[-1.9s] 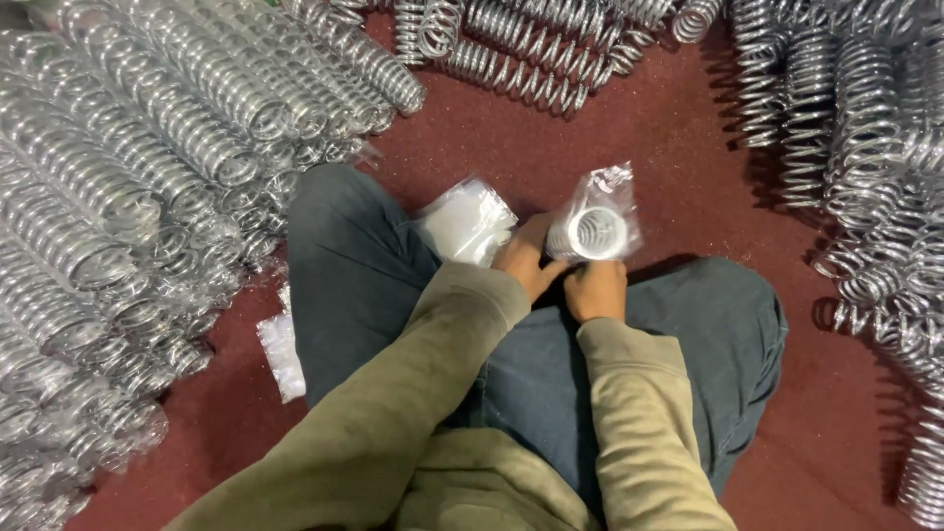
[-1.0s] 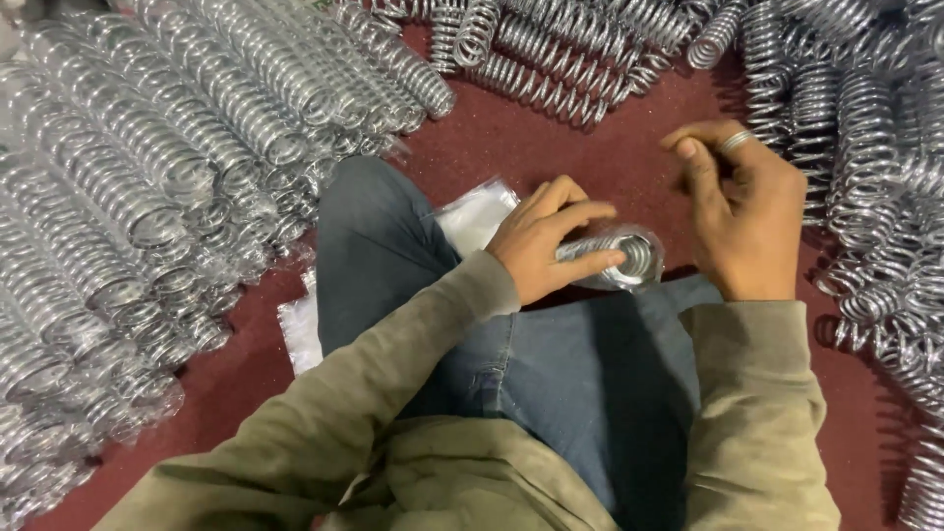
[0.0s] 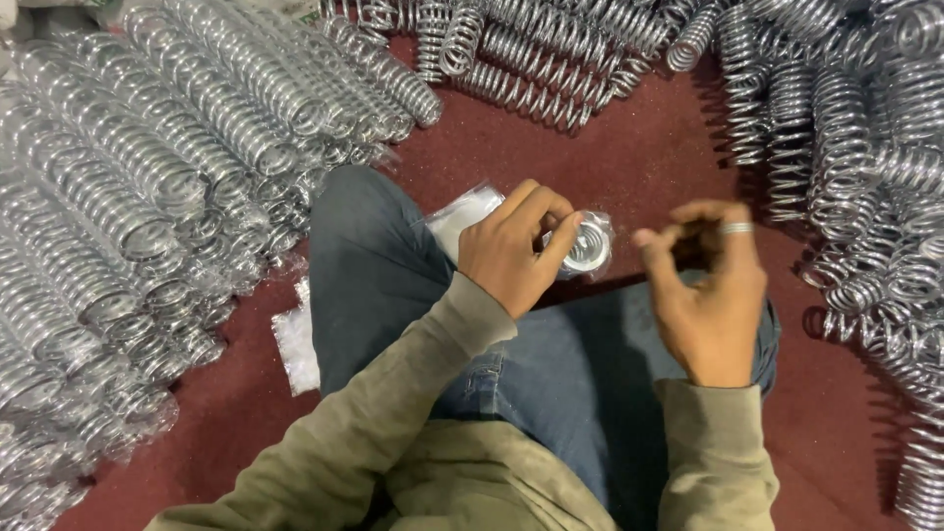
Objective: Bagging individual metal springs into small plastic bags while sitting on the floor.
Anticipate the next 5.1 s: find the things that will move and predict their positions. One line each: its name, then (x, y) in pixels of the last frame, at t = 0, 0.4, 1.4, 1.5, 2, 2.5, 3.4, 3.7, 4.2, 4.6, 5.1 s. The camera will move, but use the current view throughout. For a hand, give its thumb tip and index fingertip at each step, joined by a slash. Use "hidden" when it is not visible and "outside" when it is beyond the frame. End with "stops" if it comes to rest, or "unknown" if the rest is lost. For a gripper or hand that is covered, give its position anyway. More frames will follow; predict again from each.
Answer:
silver coil spring: (578, 243) (585, 241) (600, 255) (602, 263) (571, 290) (557, 308) (158, 92) (153, 77) stops
clear plastic bag: (583, 243) (592, 241) (614, 255) (619, 262) (571, 290) (557, 308) (158, 92) (153, 77) stops
silver coil spring: (524, 97) (524, 97) (524, 97) (524, 97) (524, 97) (524, 97) (524, 97) (516, 87) (508, 145) (552, 196) (574, 237)
left hand: (572, 217)/(564, 233) (570, 215)/(562, 231) (585, 241)/(573, 253) (587, 248)/(578, 259) (592, 297)/(615, 281) (579, 331)/(580, 291) (264, 167)/(223, 114) (426, 227)/(420, 224) (478, 214)/(461, 195) (456, 196)/(455, 193) (451, 182)/(449, 171)
right hand: (641, 232)/(679, 223) (695, 247)/(728, 240) (668, 261)/(709, 265) (681, 253)/(714, 253) (580, 297)/(579, 278) (584, 310)/(597, 256) (550, 265)/(547, 251) (561, 151)/(561, 124) (524, 243)/(514, 217) (549, 245)/(564, 192) (565, 229)/(592, 209)

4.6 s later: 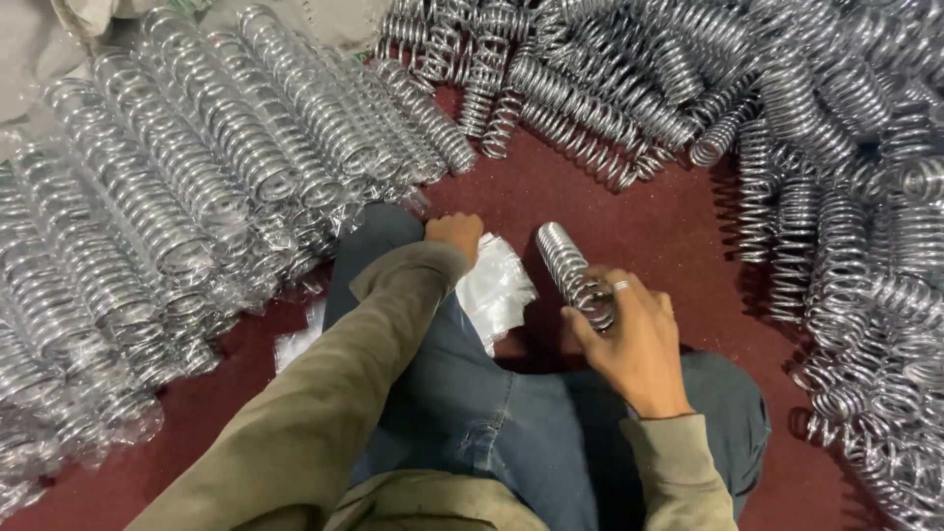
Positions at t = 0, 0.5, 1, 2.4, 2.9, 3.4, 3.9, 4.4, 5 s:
silver coil spring: (572, 273) (589, 317) (599, 317) stops
clear plastic bag: hidden (486, 243) (513, 399) (601, 492) (600, 503) (626, 510) (576, 467) (595, 462) (574, 416)
left hand: (472, 246)/(471, 242) (472, 235)/(472, 224) (538, 361)/(539, 348) (647, 485)/(656, 451) (626, 477)/(640, 465) (629, 462)/(641, 470) (582, 417)/(601, 382) (601, 398)/(588, 401) (595, 320)/(591, 342)
right hand: (563, 320)/(585, 272) (585, 313)/(612, 298) (577, 452)/(591, 397) (702, 455)/(708, 454) (691, 439)/(655, 476) (703, 423)/(659, 473) (613, 419)/(618, 419) (628, 413)/(625, 413) (631, 368)/(626, 375)

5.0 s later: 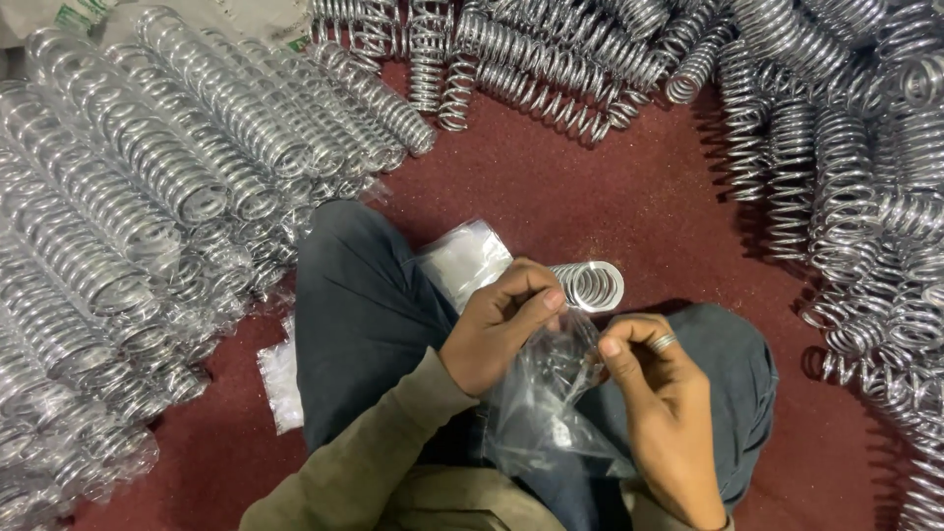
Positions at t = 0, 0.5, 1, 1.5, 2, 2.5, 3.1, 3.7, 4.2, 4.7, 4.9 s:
silver coil spring: (580, 286) (580, 286) (576, 274) (578, 280) (575, 259) (569, 346) (561, 390) (525, 355) (532, 349) (528, 373) (525, 380)
clear plastic bag: (549, 398) (599, 304) (578, 290) (586, 272) (577, 251) (567, 339) (561, 391) (532, 351) (537, 347) (529, 371) (529, 382)
left hand: (557, 294)/(559, 318) (574, 240)/(582, 250) (541, 266)/(544, 270) (526, 271)/(524, 266) (566, 299)/(546, 257) (540, 330)/(558, 302) (534, 368)/(566, 353) (516, 334)/(536, 305) (531, 411)/(535, 307) (554, 351)/(561, 352) (570, 364)/(556, 376)
right hand: (606, 339)/(603, 346) (594, 272)/(601, 268) (584, 271)/(595, 262) (584, 273)/(587, 262) (552, 303)/(580, 263) (608, 316)/(591, 305) (590, 367)/(582, 364) (585, 339)/(584, 341) (591, 349)/(580, 350) (512, 375)/(540, 342) (531, 379)/(546, 311)

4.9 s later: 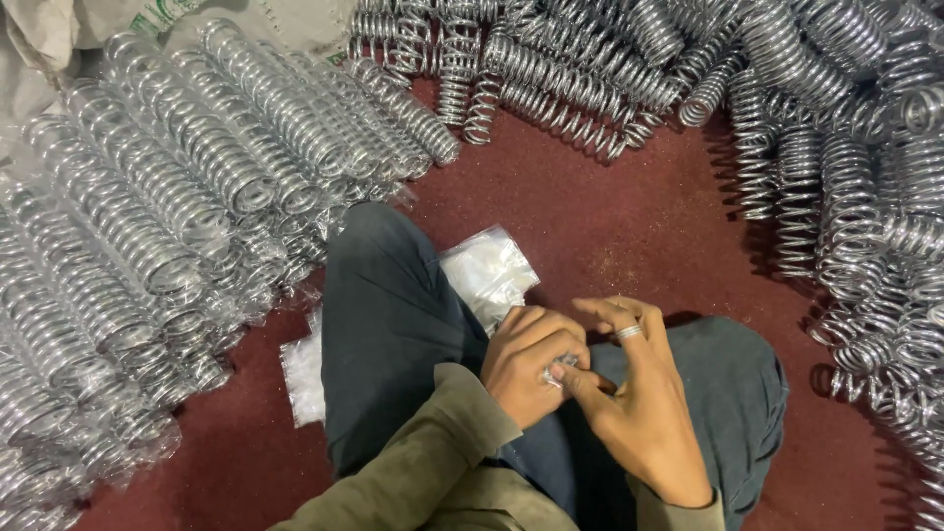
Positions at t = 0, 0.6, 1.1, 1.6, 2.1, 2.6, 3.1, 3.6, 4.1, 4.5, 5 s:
silver coil spring: (553, 366) (519, 349) (364, 173) (250, 98) stops
clear plastic bag: (556, 369) (519, 349) (364, 179) (250, 98) stops
silver coil spring: (562, 119) (562, 119) (562, 119) (562, 119) (562, 119) (540, 142) (536, 145) (545, 183) (540, 249) (576, 282) (593, 285)
left hand: (594, 356)/(580, 367) (583, 362)/(558, 335) (449, 214)/(416, 185) (332, 176)/(295, 123) (400, 215)/(380, 214) (454, 246)/(437, 245) (463, 236)/(446, 241) (455, 249)/(446, 242) (466, 254)/(463, 246) (467, 236)/(462, 230) (466, 244)/(464, 243)
right hand: (557, 368)/(572, 305) (565, 375)/(558, 321) (544, 400)/(544, 366) (530, 392)/(530, 363) (631, 163)/(646, 161) (559, 216)/(569, 206) (551, 227)/(564, 202) (566, 273)/(562, 251) (567, 331)/(566, 316) (567, 280)/(586, 255) (591, 293)/(614, 264)

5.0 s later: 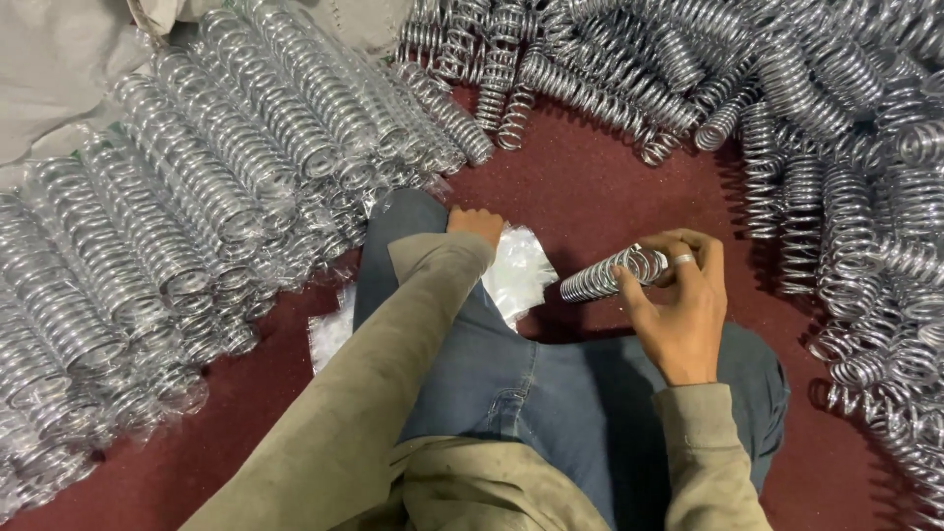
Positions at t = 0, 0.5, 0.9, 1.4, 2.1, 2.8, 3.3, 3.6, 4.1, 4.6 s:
clear plastic bag: hidden (543, 208) (608, 377) (610, 392) (645, 293) (616, 283) (618, 266) (606, 279) (622, 276) (684, 251)
left hand: (489, 236)/(487, 236) (511, 196)/(526, 188) (573, 288)/(613, 307) (595, 301)/(597, 348) (619, 232)/(616, 250) (575, 257)/(575, 261) (556, 277)/(556, 257) (570, 257)/(570, 269) (576, 270)/(573, 285) (574, 271)/(569, 284)
right hand: (618, 271)/(641, 245) (613, 296)/(670, 268) (680, 306)/(665, 323) (639, 334)/(638, 344) (653, 245)/(642, 260) (607, 267)/(610, 264) (611, 267)/(623, 254) (609, 280)/(617, 268) (607, 279)/(671, 224) (761, 238)/(753, 252)

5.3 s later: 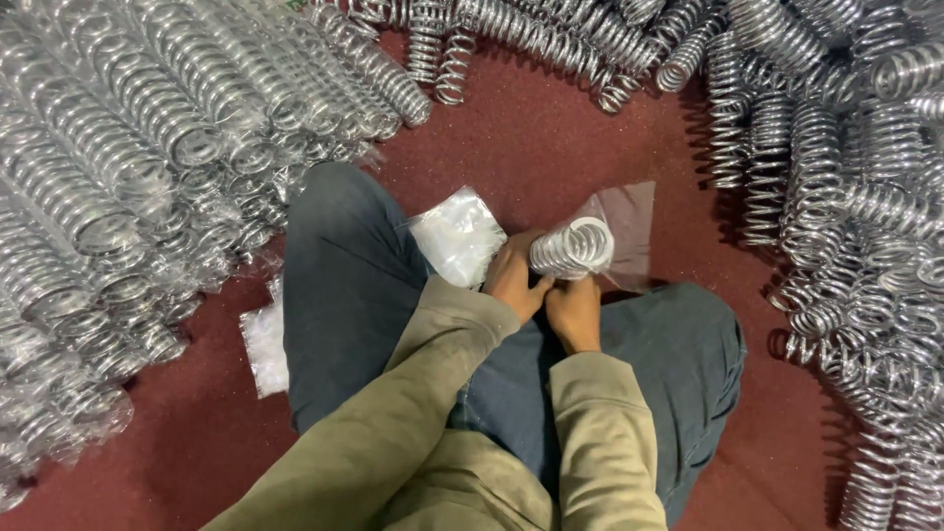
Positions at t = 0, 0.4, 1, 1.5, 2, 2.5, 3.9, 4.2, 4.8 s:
silver coil spring: (571, 248) (533, 230) (543, 332) (549, 327) (387, 294) outside (2, 183) stops
clear plastic bag: (597, 239) (536, 223) (545, 333) (550, 327) (387, 287) outside (2, 183) stops
silver coil spring: (727, 112) (727, 112) (727, 112) (727, 112) (727, 112) hidden (669, 134) (601, 197) (575, 269)
left hand: (552, 272)/(541, 235) (546, 282)/(506, 248) (575, 307)/(592, 298) (588, 376)/(596, 301) (368, 308)/(389, 262) outside (438, 200)/(423, 207) (434, 204)/(418, 209) (438, 211)/(434, 201)
right hand: (556, 285)/(554, 270) (520, 318)/(548, 254) (560, 320)/(545, 314) (576, 336)/(576, 318) (439, 384)/(373, 339) (401, 429)/(382, 402) (603, 233)/(633, 199) (541, 266)/(572, 247) (574, 235)/(600, 269)

